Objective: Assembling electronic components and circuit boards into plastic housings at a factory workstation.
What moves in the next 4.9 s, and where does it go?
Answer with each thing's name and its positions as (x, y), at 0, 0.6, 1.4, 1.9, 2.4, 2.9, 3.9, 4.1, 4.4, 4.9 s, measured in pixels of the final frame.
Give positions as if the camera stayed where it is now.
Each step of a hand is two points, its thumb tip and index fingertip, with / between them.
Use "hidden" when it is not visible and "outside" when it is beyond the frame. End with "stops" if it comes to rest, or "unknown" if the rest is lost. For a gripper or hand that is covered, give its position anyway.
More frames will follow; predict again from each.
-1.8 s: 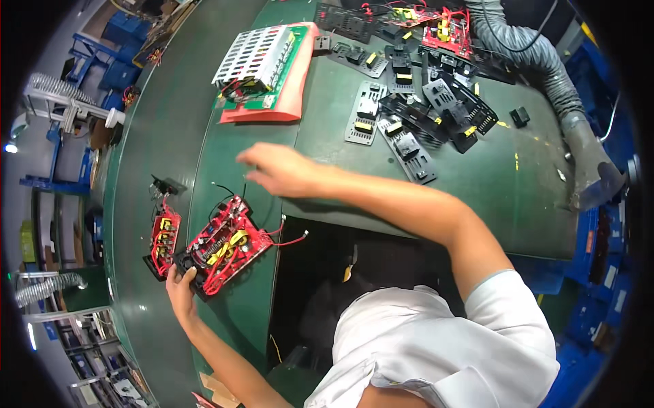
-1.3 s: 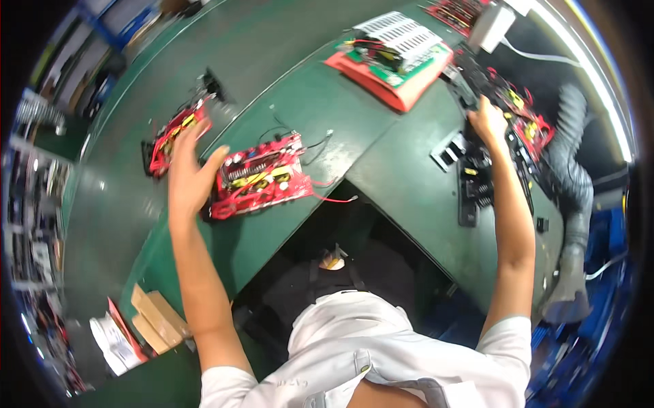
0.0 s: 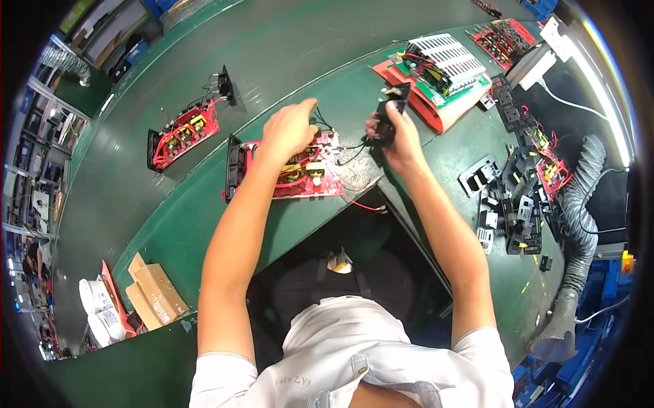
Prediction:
black plastic socket panel: (390, 113) (402, 113) (397, 112) (402, 111) (398, 114) (390, 111) (378, 110) stops
left hand: (313, 124)/(312, 102) (329, 126)/(334, 107) (315, 105)/(307, 102) (346, 147)/(360, 145) (335, 123)/(350, 114) (339, 103)/(342, 97) (345, 110)/(351, 104) (349, 113)/(357, 106) (345, 108)/(351, 103) (345, 108)/(351, 103)
right hand: (389, 103)/(382, 106) (400, 105)/(394, 105) (388, 113)/(392, 102) (397, 110)/(393, 105) (396, 112)/(388, 106) (386, 111)/(379, 107) (374, 117)/(371, 104) stops

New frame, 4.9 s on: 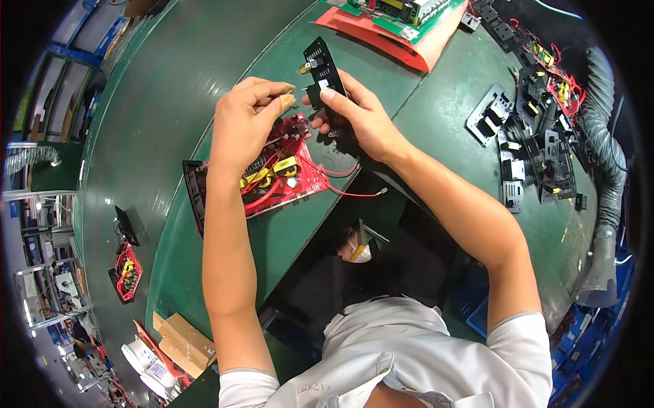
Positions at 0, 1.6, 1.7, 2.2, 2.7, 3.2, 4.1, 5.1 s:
black plastic socket panel: (326, 82) (355, 78) (343, 84) (329, 81) (323, 93) (341, 73) (343, 68) (333, 69)
left hand: (282, 99)/(287, 88) (297, 44)/(300, 38) (287, 52)/(289, 47) (297, 86)/(298, 81) (293, 83)/(292, 82) (291, 47)/(297, 38) (243, 69)/(260, 47) (254, 60)/(264, 45)
right hand: (324, 91)/(313, 76) (358, 88)/(350, 81) (340, 98)/(333, 80) (332, 93)/(319, 69) (321, 104)/(318, 72) (334, 87)/(336, 61) (339, 80)/(337, 61) (328, 84)/(326, 61)

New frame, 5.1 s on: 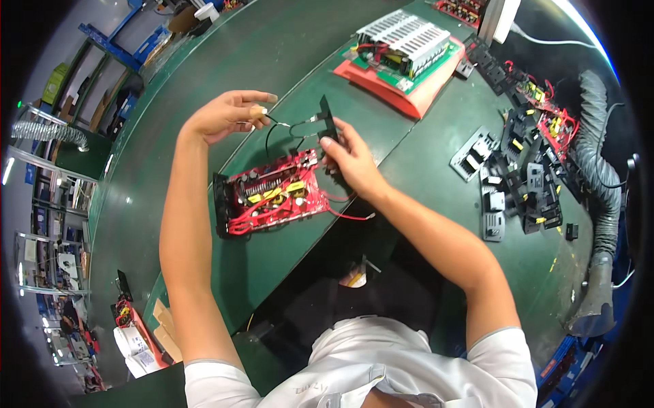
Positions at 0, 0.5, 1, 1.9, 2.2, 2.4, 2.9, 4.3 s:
black plastic socket panel: (329, 128) (331, 131) (312, 130) (327, 129) stops
left hand: (263, 116)/(274, 103) (262, 178)/(275, 173) (266, 193)/(270, 184) (306, 153)/(306, 140) (308, 152)/(308, 146) (309, 152)/(310, 146) (307, 151)/(309, 146) (296, 121)/(299, 116)
right hand: (323, 141)/(325, 121) (326, 139)/(324, 125) (303, 140)/(308, 114) (323, 138)/(318, 128) (325, 135)/(317, 128) (323, 136)/(316, 125) (321, 143)/(320, 122) (324, 144)/(328, 114)

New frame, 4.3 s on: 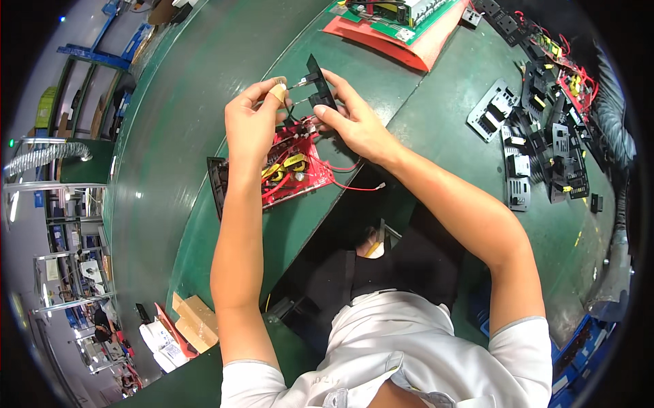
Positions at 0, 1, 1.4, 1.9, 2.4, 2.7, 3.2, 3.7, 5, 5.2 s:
black plastic socket panel: (323, 93) (319, 100) (314, 105) (315, 108) (311, 109) (321, 90) (324, 100) (324, 100) (341, 102) (327, 95)
left hand: (282, 88)/(286, 82) (285, 106)/(289, 100) (280, 101)/(283, 93) (281, 106)/(284, 95) (281, 102)/(281, 96) (287, 87)/(280, 71) (343, 162)/(349, 159) (349, 159)/(364, 152) (322, 119)/(324, 111) (321, 130)/(322, 121)
right hand: (317, 108)/(319, 75) (312, 119)/(311, 72) (307, 122)/(303, 76) (307, 123)/(305, 78) (305, 127)/(306, 81) (320, 105)/(325, 60) (391, 179)/(393, 172) (415, 168)/(404, 161) (357, 127)/(362, 100) (348, 120)/(343, 102)

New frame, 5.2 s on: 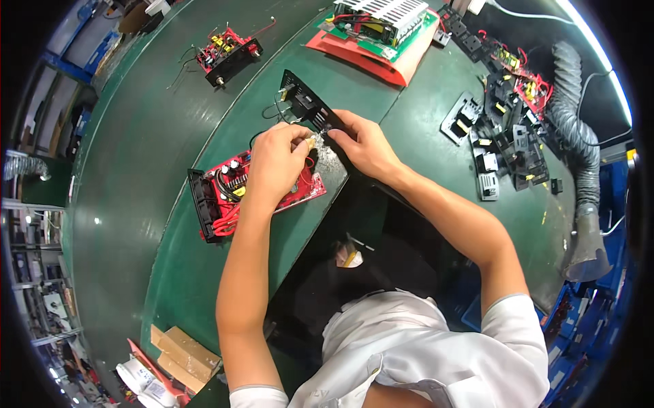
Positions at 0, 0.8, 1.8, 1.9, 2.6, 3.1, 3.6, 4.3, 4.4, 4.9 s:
black plastic socket panel: (311, 107) (307, 105) (345, 88) (330, 97) (318, 110) (314, 105) (313, 110) (312, 107) stops
left hand: (307, 140)/(307, 132) (313, 144)/(311, 138) (355, 137)/(349, 135) (345, 142)/(339, 141) (314, 144)/(317, 135) (315, 143)/(313, 137) stops
right hand: (331, 132)/(325, 115) (333, 138)/(327, 114) (366, 121)/(364, 104) (357, 127)/(357, 110) (339, 136)/(332, 113) (336, 143)/(331, 115) (333, 142)/(328, 115) (333, 134)/(326, 107) (335, 133)/(328, 106) (331, 144)/(329, 114)

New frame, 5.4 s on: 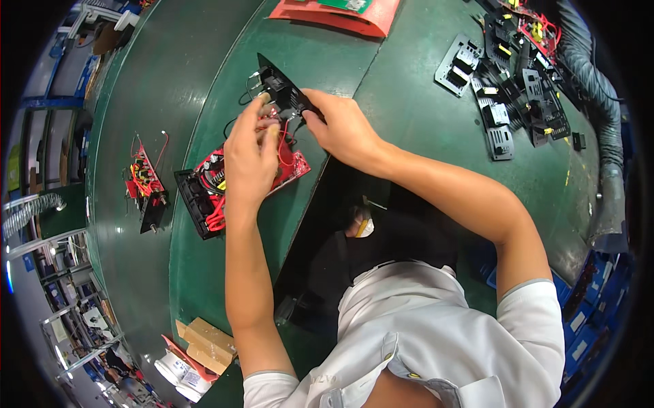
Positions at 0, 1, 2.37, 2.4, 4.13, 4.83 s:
black plastic socket panel: (286, 90) (278, 89) (272, 86) (272, 90) (141, 99) (141, 99)
red circuit board with wires and black end plate: (146, 187) (146, 187) (146, 187) (146, 187) (141, 271) (105, 161)
left hand: (275, 126)/(265, 97) (292, 133)/(289, 120) (284, 128)/(282, 120) (285, 129)/(282, 122) (143, 297)/(145, 297) (106, 203)/(97, 187)
right hand: (306, 114)/(297, 89) (301, 118)/(311, 115) (307, 126)/(294, 102) (306, 128)/(293, 105) (314, 136)/(301, 106) (301, 141)/(292, 121)

